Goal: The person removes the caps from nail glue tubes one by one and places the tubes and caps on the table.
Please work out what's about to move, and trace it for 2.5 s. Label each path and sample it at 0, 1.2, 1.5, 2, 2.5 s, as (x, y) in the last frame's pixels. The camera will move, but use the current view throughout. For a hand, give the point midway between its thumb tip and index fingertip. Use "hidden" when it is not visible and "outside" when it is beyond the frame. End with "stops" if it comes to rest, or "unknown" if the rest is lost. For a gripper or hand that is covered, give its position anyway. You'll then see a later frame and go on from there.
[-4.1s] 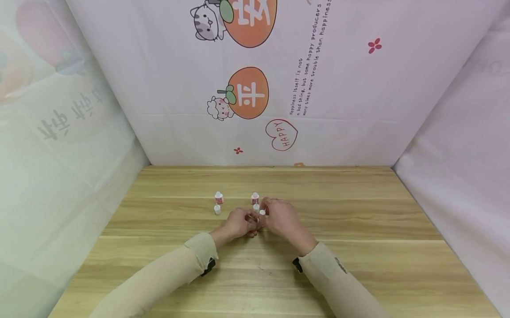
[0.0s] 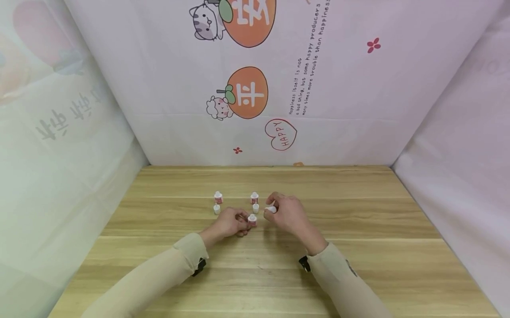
small white glue cap: (271, 209) (260, 217) (258, 216) stops
left hand: (256, 225) (248, 224) (244, 226) (238, 232) (239, 234)
right hand: (272, 209) (263, 217) stops

